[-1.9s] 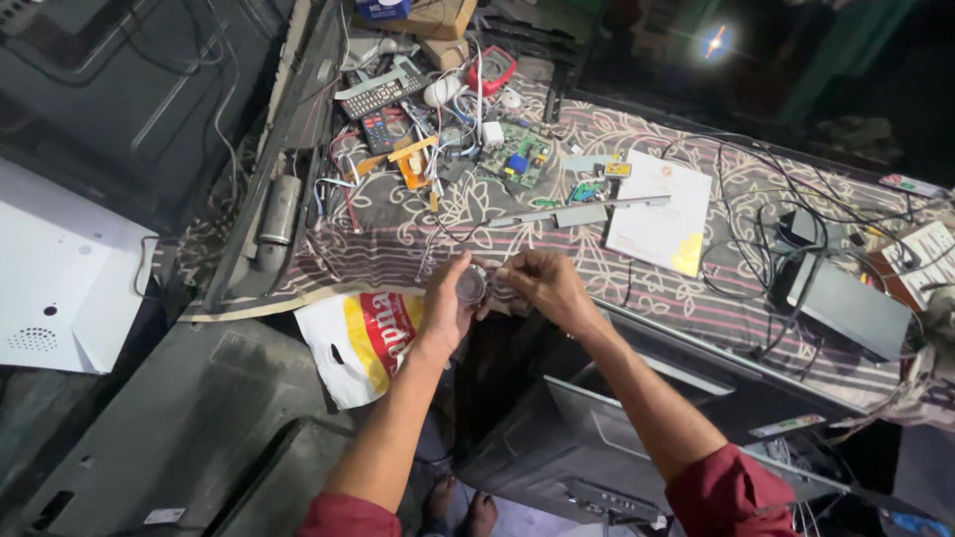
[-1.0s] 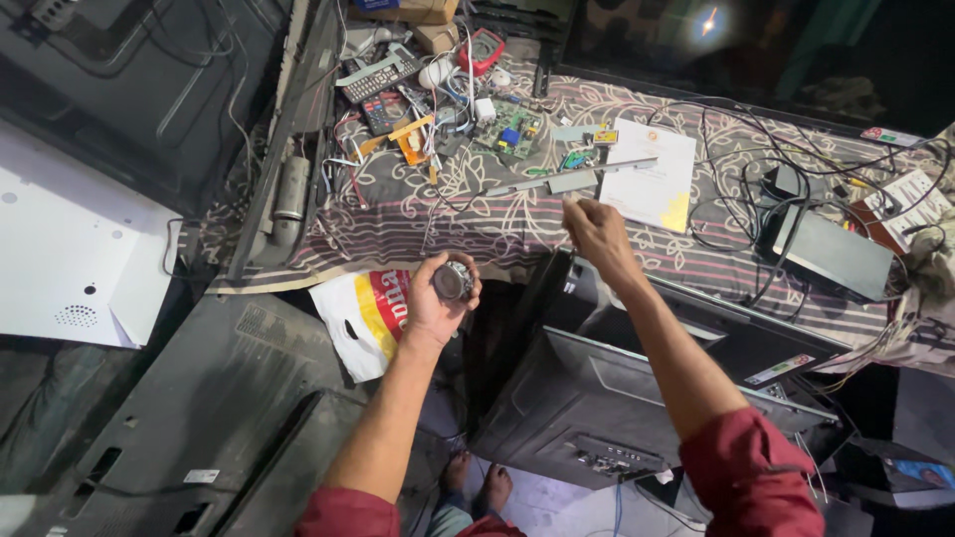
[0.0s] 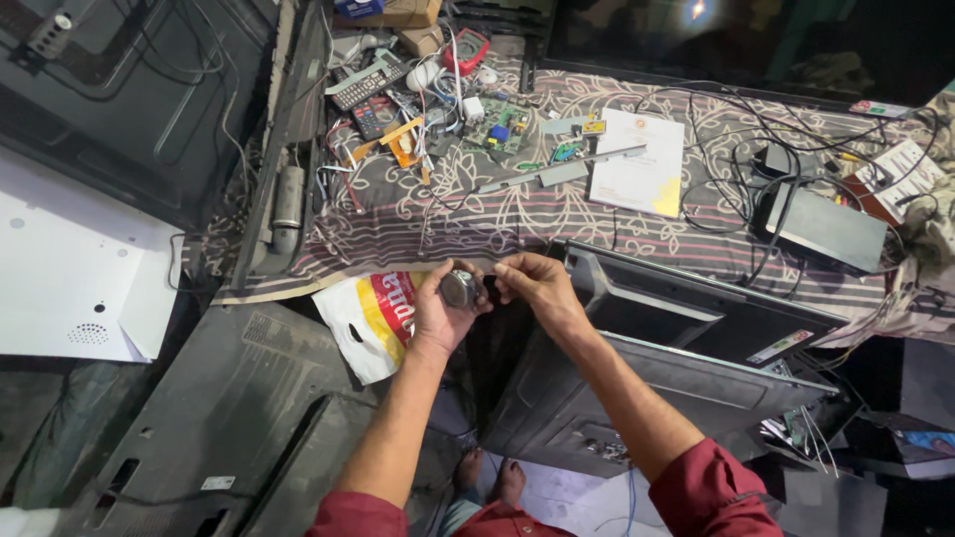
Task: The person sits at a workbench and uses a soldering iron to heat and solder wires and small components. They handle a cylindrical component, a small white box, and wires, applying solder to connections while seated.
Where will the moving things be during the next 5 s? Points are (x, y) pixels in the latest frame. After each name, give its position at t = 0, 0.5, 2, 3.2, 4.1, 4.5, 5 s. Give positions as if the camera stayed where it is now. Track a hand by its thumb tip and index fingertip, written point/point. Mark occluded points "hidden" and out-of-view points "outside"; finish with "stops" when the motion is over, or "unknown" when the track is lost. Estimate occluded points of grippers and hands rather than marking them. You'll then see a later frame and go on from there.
small round metal motor: (458, 289) (496, 292) (500, 313) (623, 395) outside outside outside
left hand: (447, 262)/(467, 271) (496, 286)/(493, 272) (501, 299)/(501, 302) (618, 373)/(620, 376) outside outside outside
right hand: (500, 269)/(495, 272) (509, 283)/(507, 272) (517, 268)/(519, 263) (595, 400)/(635, 390) outside outside outside

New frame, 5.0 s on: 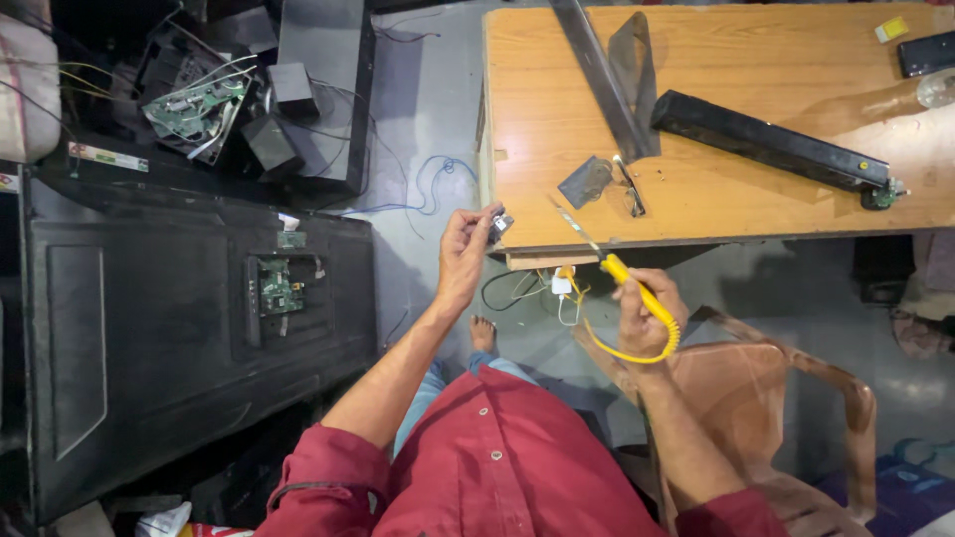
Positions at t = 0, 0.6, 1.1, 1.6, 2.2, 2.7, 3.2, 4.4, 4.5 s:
small round metal motor: (498, 225) (498, 223) (503, 222) (511, 224) (521, 217) (521, 222) (523, 218) (519, 211) (520, 211)
yellow soldering iron: (615, 268) (577, 282) (580, 283) (572, 288) (587, 268) (585, 271) (581, 265) (570, 257) (566, 257)
left hand: (485, 220)/(489, 219) (486, 220)/(489, 220) (492, 218)/(494, 220) (502, 213)/(505, 214) (518, 199)/(518, 203) stops
right hand: (627, 279)/(632, 272) (593, 290)/(592, 279) (591, 288)/(592, 279) (577, 303)/(579, 289) (592, 282)/(595, 266) (591, 288)/(590, 271) (584, 284)/(585, 265) (572, 271)/(573, 252) (568, 271)/(570, 253)

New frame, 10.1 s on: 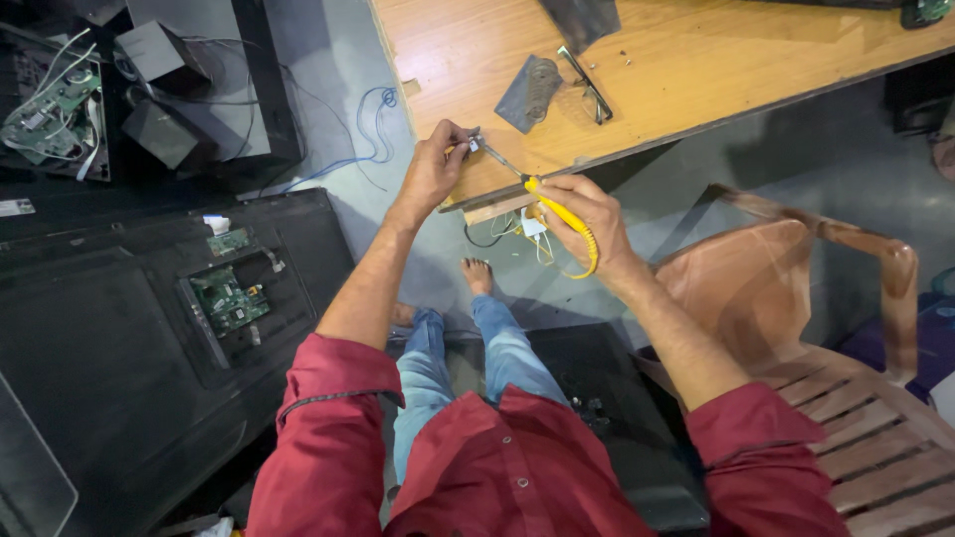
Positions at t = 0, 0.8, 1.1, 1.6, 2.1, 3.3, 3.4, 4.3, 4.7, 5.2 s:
yellow soldering iron: (536, 188) (542, 173) (550, 168) (549, 171) (549, 169) (544, 169) (547, 169) (536, 169) (537, 171) (538, 182)
right hand: (547, 210)/(540, 187) (559, 194)/(547, 172) (564, 184)/(559, 162) (563, 186)/(557, 164) (563, 185)/(557, 161) (560, 186)/(552, 162) (561, 185)/(555, 160) (551, 190)/(543, 165) (553, 196)/(543, 168) (551, 201)/(544, 175)

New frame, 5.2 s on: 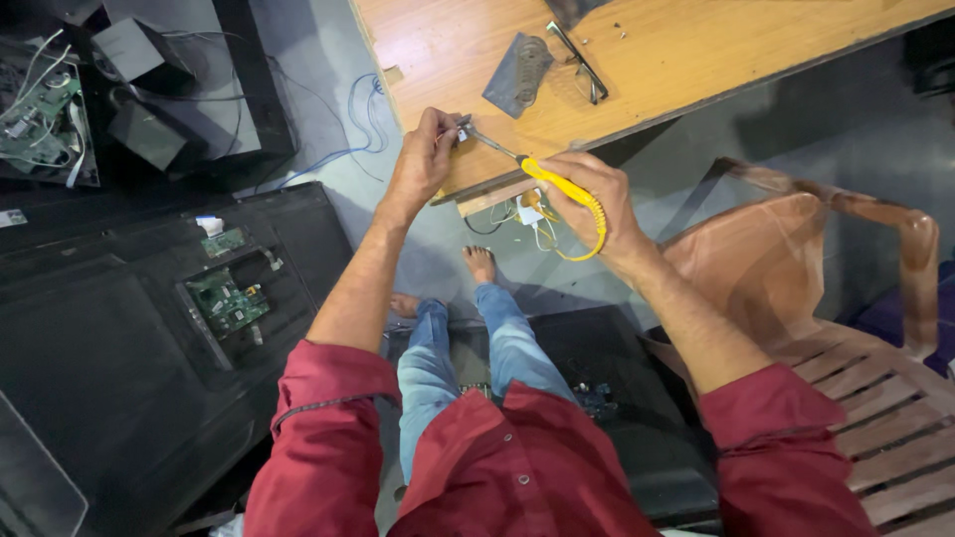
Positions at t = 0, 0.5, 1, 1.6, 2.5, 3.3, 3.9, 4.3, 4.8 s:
yellow soldering iron: (533, 169) (522, 179) (517, 188) (517, 192) (522, 194) (522, 192) (537, 187) (530, 197) (545, 209)
right hand: (548, 188)/(539, 161) (530, 199)/(529, 174) (524, 208)/(527, 184) (526, 215)/(527, 187) (530, 215)/(532, 189) (527, 218)/(526, 194) (547, 205)/(548, 184) (539, 217)/(542, 194) (552, 230)/(559, 207)

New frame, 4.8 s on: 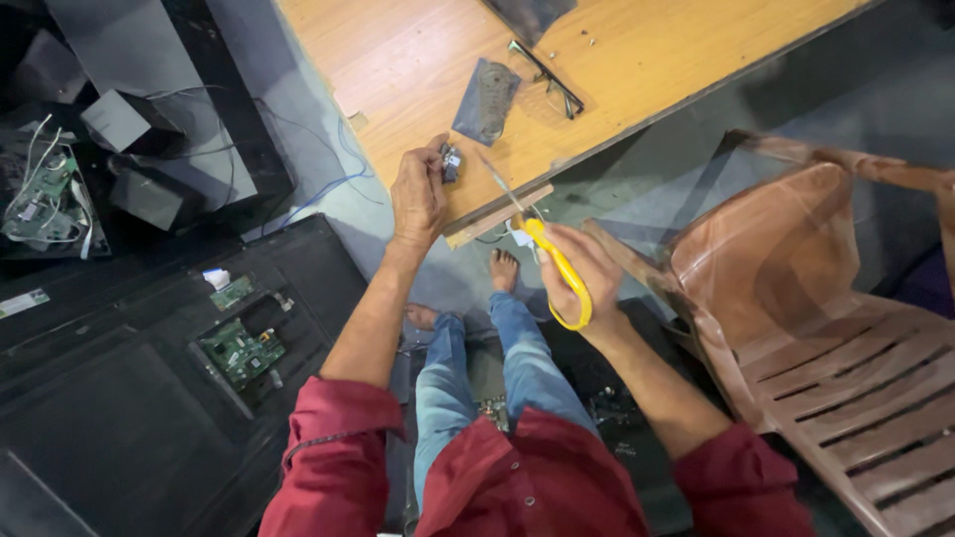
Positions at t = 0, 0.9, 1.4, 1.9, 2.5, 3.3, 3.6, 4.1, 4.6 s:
small round metal motor: (449, 163) (376, 224) (287, 322) (259, 347) (293, 375) outside outside outside outside
yellow soldering iron: (536, 231) (555, 77) hidden hidden hidden hidden hidden hidden hidden
left hand: (435, 162)/(432, 158) (327, 210)/(336, 206) (247, 337)/(256, 329) (211, 365)/(219, 355) (253, 392)/(256, 383) outside outside outside outside
right hand: (547, 251)/(549, 228) (531, 72)/(530, 49) (433, 24)/(431, 1) unknown

